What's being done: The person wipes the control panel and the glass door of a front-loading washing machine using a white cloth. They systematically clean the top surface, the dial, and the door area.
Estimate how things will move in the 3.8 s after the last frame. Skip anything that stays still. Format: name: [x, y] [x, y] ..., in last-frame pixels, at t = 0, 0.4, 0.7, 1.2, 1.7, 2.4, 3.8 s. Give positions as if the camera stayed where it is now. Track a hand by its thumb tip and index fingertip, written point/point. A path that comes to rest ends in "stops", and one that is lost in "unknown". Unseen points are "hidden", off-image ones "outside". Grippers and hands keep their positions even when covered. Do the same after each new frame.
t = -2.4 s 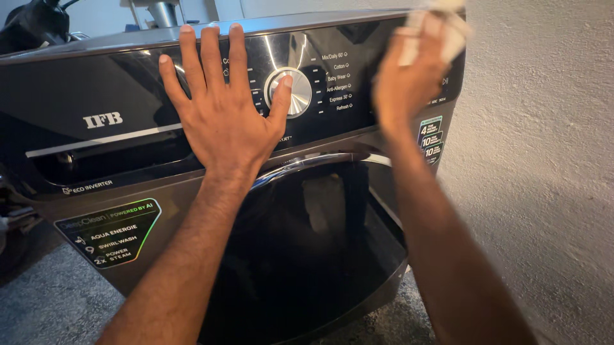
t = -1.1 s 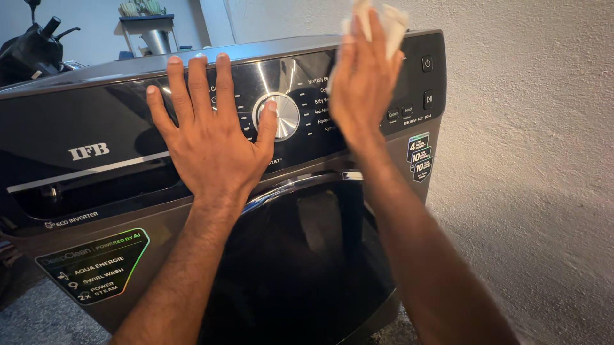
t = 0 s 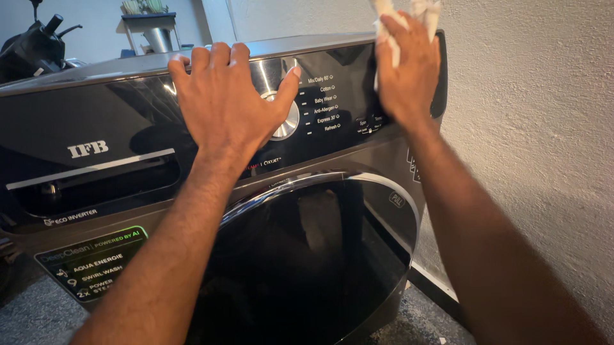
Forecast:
white cloth: [405, 24] [424, 48] [441, 47] [420, 60] [429, 79] [432, 75] [417, 104]
left hand: [294, 71]/[238, 53] [291, 72]/[240, 55] [290, 73]/[242, 58] [287, 76]/[241, 59] [288, 77]/[242, 59] [285, 77]/[239, 59] [349, 96]/[303, 35]
right hand: [380, 39]/[382, 18] [400, 59]/[408, 34] [417, 51]/[435, 27] [395, 71]/[410, 41] [408, 83]/[421, 57] [411, 82]/[419, 59] [393, 112]/[411, 89]

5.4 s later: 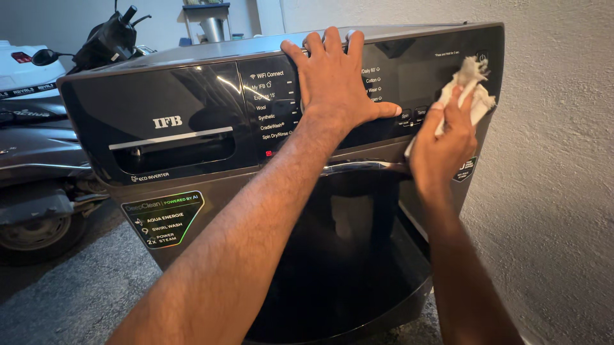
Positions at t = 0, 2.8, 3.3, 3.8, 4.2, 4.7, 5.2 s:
white cloth: [460, 96] [456, 113] [455, 120] [476, 85] [486, 51] [369, 27] [345, 18]
right hand: [437, 114]/[451, 92] [433, 132]/[435, 119] [442, 121]/[443, 108] [449, 97]/[458, 81] [460, 56]/[467, 46] [383, 23]/[388, 33] [345, 38]/[345, 40]

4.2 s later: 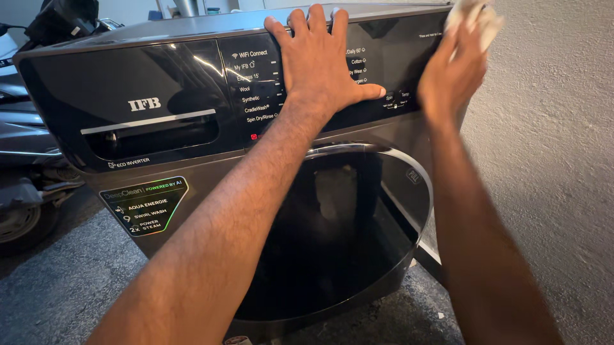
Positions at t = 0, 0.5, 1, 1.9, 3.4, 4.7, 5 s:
white cloth: [474, 23] outside outside outside outside [361, 11] outside
left hand: [377, 94]/[334, 9] [365, 80]/outside [302, 26]/[264, 21] [299, 23]/[260, 18] [298, 25]/[259, 19] [293, 29]/[256, 23] [293, 26]/[256, 23]
right hand: [448, 28]/[455, 17] outside/[376, 3] [331, 6]/[331, 9] outside [369, 30]/[368, 4] [345, 55]/[349, 22] outside

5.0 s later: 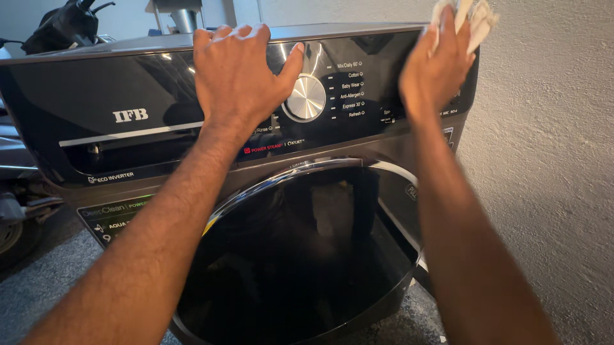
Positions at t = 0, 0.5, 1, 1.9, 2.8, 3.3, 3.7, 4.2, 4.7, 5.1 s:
white cloth: [462, 23] [350, 55] [351, 110] [292, 132] [273, 108] [264, 125] [270, 125] [274, 115] [259, 54] [350, 53]
left hand: [299, 47]/[262, 42] [291, 45]/[263, 41] [268, 99]/[260, 63] [225, 162]/[229, 144] [255, 137]/[254, 107] [245, 138]/[250, 122] [256, 139]/[257, 123] [256, 122]/[253, 107] [233, 80]/[207, 26] [249, 81]/[220, 47]
right hand: [426, 24]/[440, 4] [332, 88]/[331, 50] [330, 141]/[345, 125] [295, 162]/[297, 144] [259, 178]/[273, 123] [263, 181]/[279, 158] [263, 181]/[279, 160] [264, 183]/[281, 162] [242, 107]/[237, 58] [347, 70]/[346, 29]

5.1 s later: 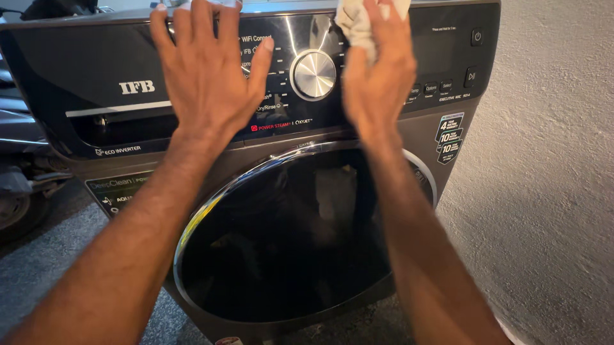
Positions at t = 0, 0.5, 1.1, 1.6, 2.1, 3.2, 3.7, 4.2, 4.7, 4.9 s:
white cloth: [366, 21] [334, 22] [369, 83] [285, 110] [334, 101] [358, 100] [417, 87] [402, 31] [382, 31] [479, 26]
left hand: [259, 49]/[229, 10] [256, 46]/[228, 14] [250, 47]/[226, 11] [249, 50]/[228, 13] stops
right hand: [362, 40]/outside [340, 38]/[336, 10] [343, 116]/[357, 83] [274, 144]/[269, 122] [311, 138]/[314, 113] [332, 135]/[340, 113] [391, 109]/[403, 87] [382, 78]/[390, 46] [367, 76]/[379, 43] [437, 37]/[468, 16]

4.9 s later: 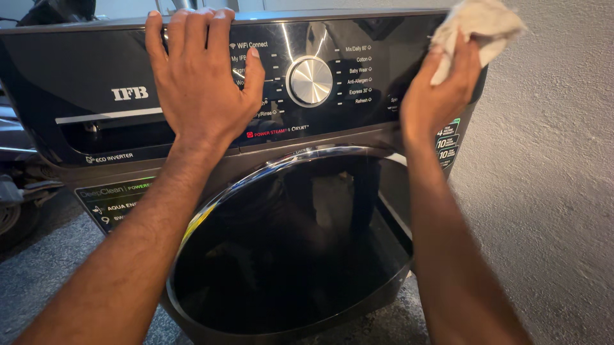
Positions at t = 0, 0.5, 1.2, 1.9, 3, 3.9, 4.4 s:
white cloth: [472, 34] [482, 33] [395, 21] [404, 40] [367, 93] [189, 48] [210, 49]
left hand: [247, 59]/[224, 23] [275, 55]/[222, 9] [282, 60]/[221, 11] [276, 58]/[219, 13] [285, 74]/[237, 20] [180, 67]/[158, 24] [205, 53]/[199, 35]
right hand: [431, 44]/[462, 23] [446, 48]/[470, 29] [366, 42]/[382, 13] [390, 82]/[403, 54] [309, 130]/[351, 98] [262, 164]/[286, 126] [261, 174]/[280, 125]

